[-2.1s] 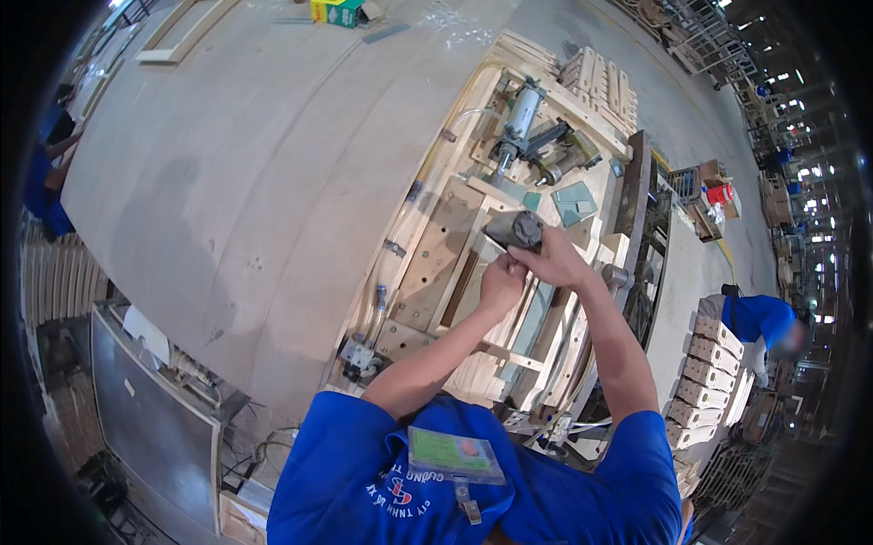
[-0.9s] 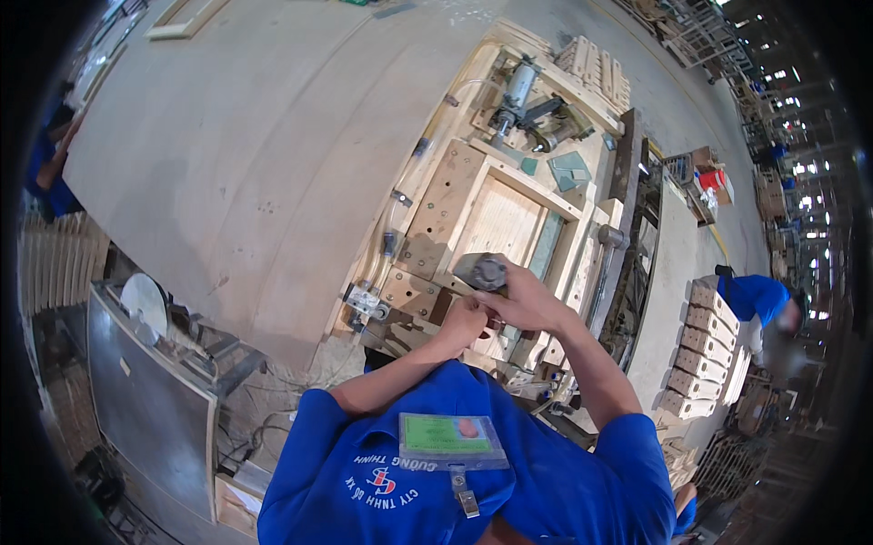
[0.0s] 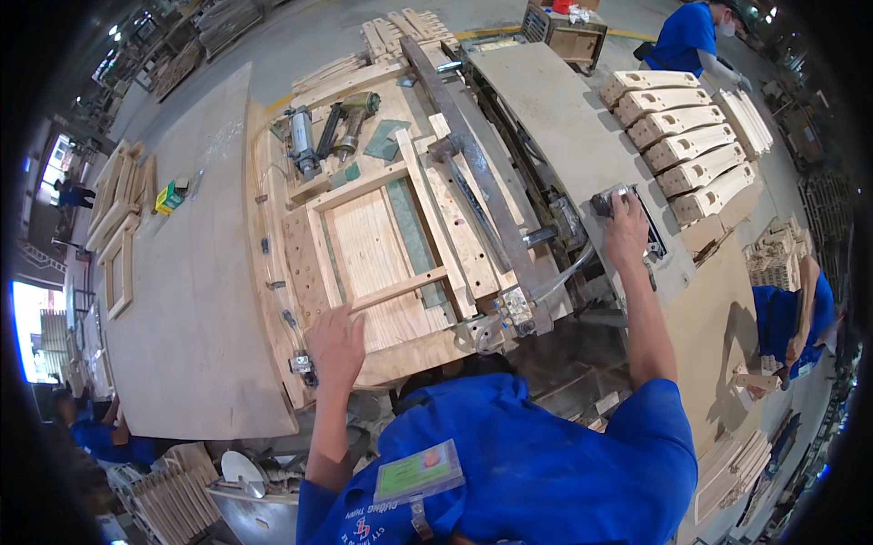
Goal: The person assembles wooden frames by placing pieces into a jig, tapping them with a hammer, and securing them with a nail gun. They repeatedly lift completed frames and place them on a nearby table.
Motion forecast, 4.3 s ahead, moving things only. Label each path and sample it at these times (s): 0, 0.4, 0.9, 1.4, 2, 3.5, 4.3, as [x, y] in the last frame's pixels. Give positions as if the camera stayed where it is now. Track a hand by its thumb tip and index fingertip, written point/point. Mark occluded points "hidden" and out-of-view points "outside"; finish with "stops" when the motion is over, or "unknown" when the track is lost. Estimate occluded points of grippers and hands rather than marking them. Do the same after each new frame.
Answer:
wooden frame with long curved rail: [382, 243] [380, 240] [370, 237] [335, 267] [307, 532] [334, 540] [341, 529]
left hand: [358, 322]/[347, 308] [416, 292]/[407, 281] [420, 271]/[404, 260] [406, 366]/[387, 363] outside/[369, 544] outside outside
right hand: [608, 218]/[615, 190] [518, 340]/[514, 328] [554, 251]/[541, 243] [372, 209]/[332, 223] outside [370, 533]/[362, 540] [333, 508]/[308, 508]

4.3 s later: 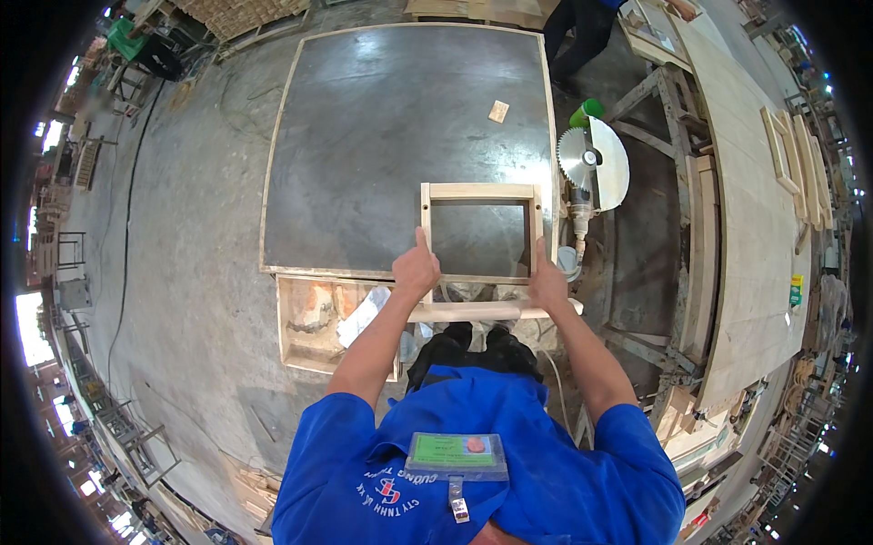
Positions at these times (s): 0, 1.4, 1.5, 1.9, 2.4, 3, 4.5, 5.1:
left hand: [435, 255]/[415, 226] [426, 235]/[415, 206] [423, 232]/[414, 204] [427, 227]/[416, 207] [385, 286]/[397, 297] [389, 290]/[387, 297] [425, 246]/[410, 234] [471, 313]/[455, 292]
right hand: [534, 276]/[543, 235] [530, 254]/[538, 215] [526, 253]/[537, 214] [522, 252]/[537, 211] [528, 258]/[541, 214] [531, 256]/[541, 213] [523, 256]/[534, 235] [569, 192]/[576, 155]

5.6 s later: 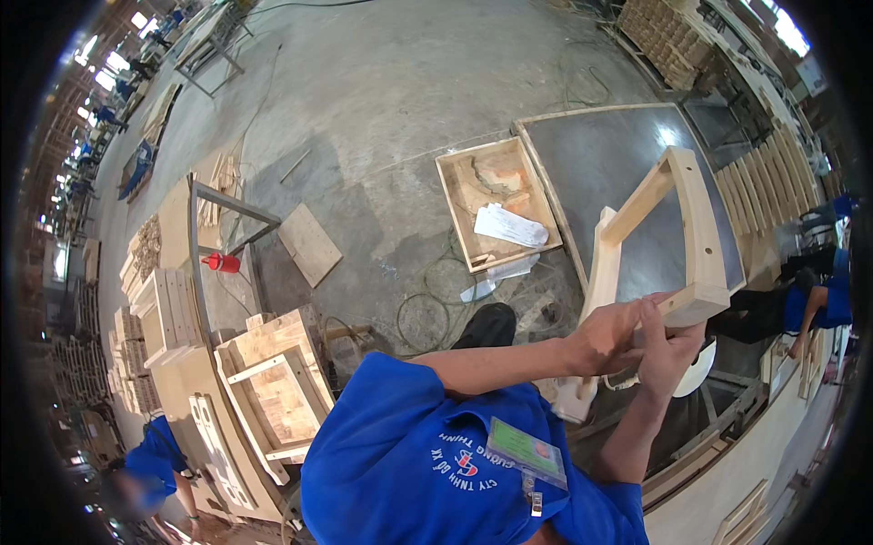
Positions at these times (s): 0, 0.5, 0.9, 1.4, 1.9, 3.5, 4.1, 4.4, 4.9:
wooden frame with long curved rail: [648, 266] [515, 198] [388, 135] [338, 116] [387, 63] [590, 119] [611, 141] [614, 138] [619, 135]
left hand: [646, 352]/[661, 304] [425, 171]/[426, 162] [331, 145]/[342, 155] [289, 125]/[300, 138] [346, 53]/[346, 66] [613, 103]/[614, 102] [633, 135]/[636, 132] [635, 130]/[647, 141] [636, 129]/[651, 142]
right hand: [648, 305]/[664, 299] [597, 226]/[602, 203] [452, 95]/[451, 89] [375, 88]/[391, 81] [429, 49]/[439, 53] [569, 135]/[565, 148] [584, 146]/[579, 166] [583, 138]/[586, 157] [587, 133]/[592, 152]

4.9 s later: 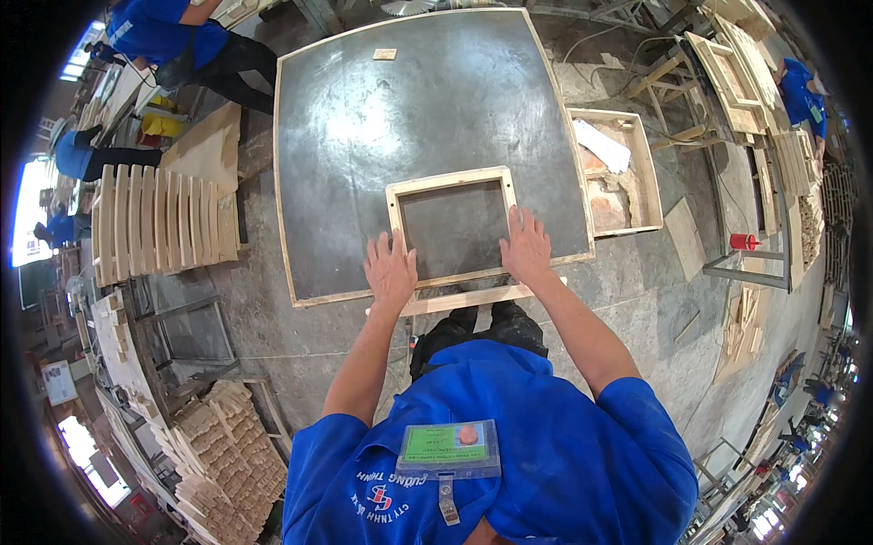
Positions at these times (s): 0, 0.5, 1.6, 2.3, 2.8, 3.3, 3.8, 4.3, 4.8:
wooden frame with long curved rail: [454, 237] [457, 238] [772, 259] [762, 99] [726, 19] outside outside outside outside
left hand: [412, 250]/[394, 226] [410, 251]/[390, 231] [724, 224]/[718, 238] [746, 111]/[746, 119] [728, 49]/[719, 53] outside outside outside outside
right hand: [504, 244]/[514, 206] [510, 255]/[526, 224] [788, 314]/[813, 303] [766, 156]/[765, 154] [746, 59]/[747, 57] outside outside outside outside

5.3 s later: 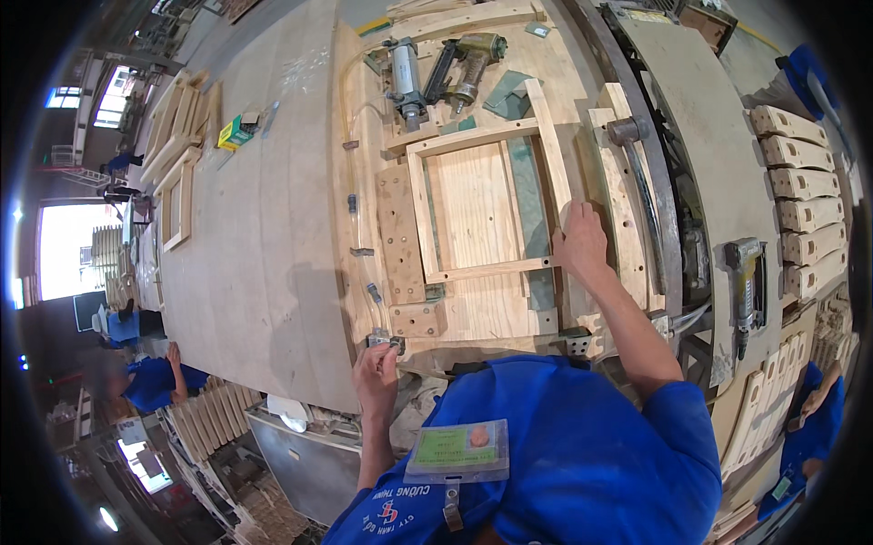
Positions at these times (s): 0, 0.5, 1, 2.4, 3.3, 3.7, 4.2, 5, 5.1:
wooden frame with long curved rail: [488, 202] [495, 204] [494, 217] stops
left hand: [393, 350]/[389, 352] [396, 355]/[389, 352] [392, 355]/[387, 354] [394, 363]/[391, 358] [389, 359]/[388, 357] [387, 356]/[387, 355] [366, 324]/[357, 320] [435, 213]/[422, 190] [440, 209]/[427, 184]
right hand: [559, 232]/[574, 201] [490, 282]/[484, 275] [499, 297]/[486, 291] [499, 300]/[486, 291] [506, 297]/[490, 290] [504, 298]/[487, 290] [496, 304]/[486, 291] [637, 208]/[650, 190] [638, 190]/[649, 172]

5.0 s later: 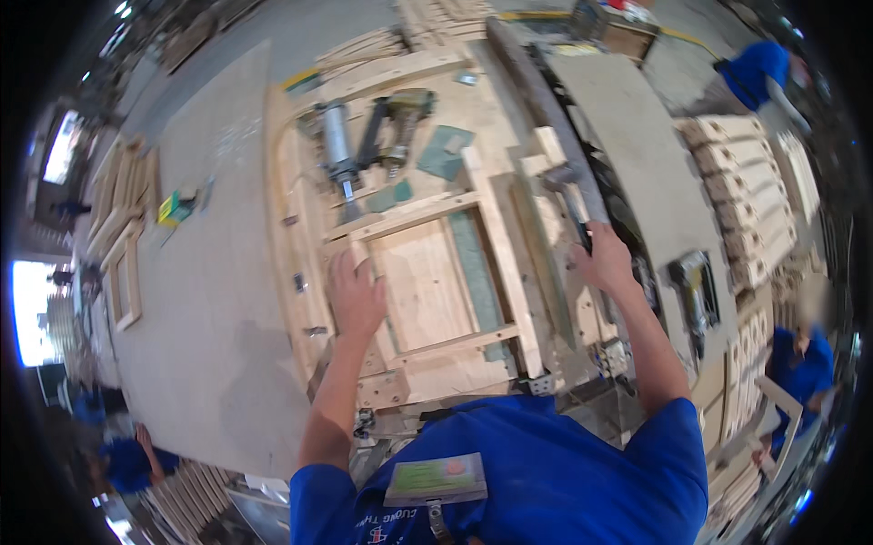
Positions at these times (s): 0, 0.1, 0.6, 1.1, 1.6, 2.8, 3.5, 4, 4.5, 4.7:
long-handled dark hammer: [580, 218] [579, 213] [438, 154] [416, 147] [409, 192] [400, 192] [408, 191] [535, 141] [641, 146] [649, 164]
left hand: [382, 282]/[366, 261] [386, 278]/[370, 255] [385, 275]/[372, 262] [380, 277]/[372, 270] [379, 278]/[371, 273] [377, 280]/[371, 272] [379, 279]/[358, 256] [379, 279]/[353, 250] [357, 325]/[343, 301] [335, 400]/[341, 394]
right hand: [579, 247]/[589, 227] [578, 229]/[587, 209] [440, 166]/[434, 156] [423, 167]/[417, 159] [422, 193]/[412, 186] [420, 200]/[403, 194] [432, 207]/[414, 200] [538, 157]/[536, 138] [641, 154]/[642, 134] [603, 198]/[605, 164]

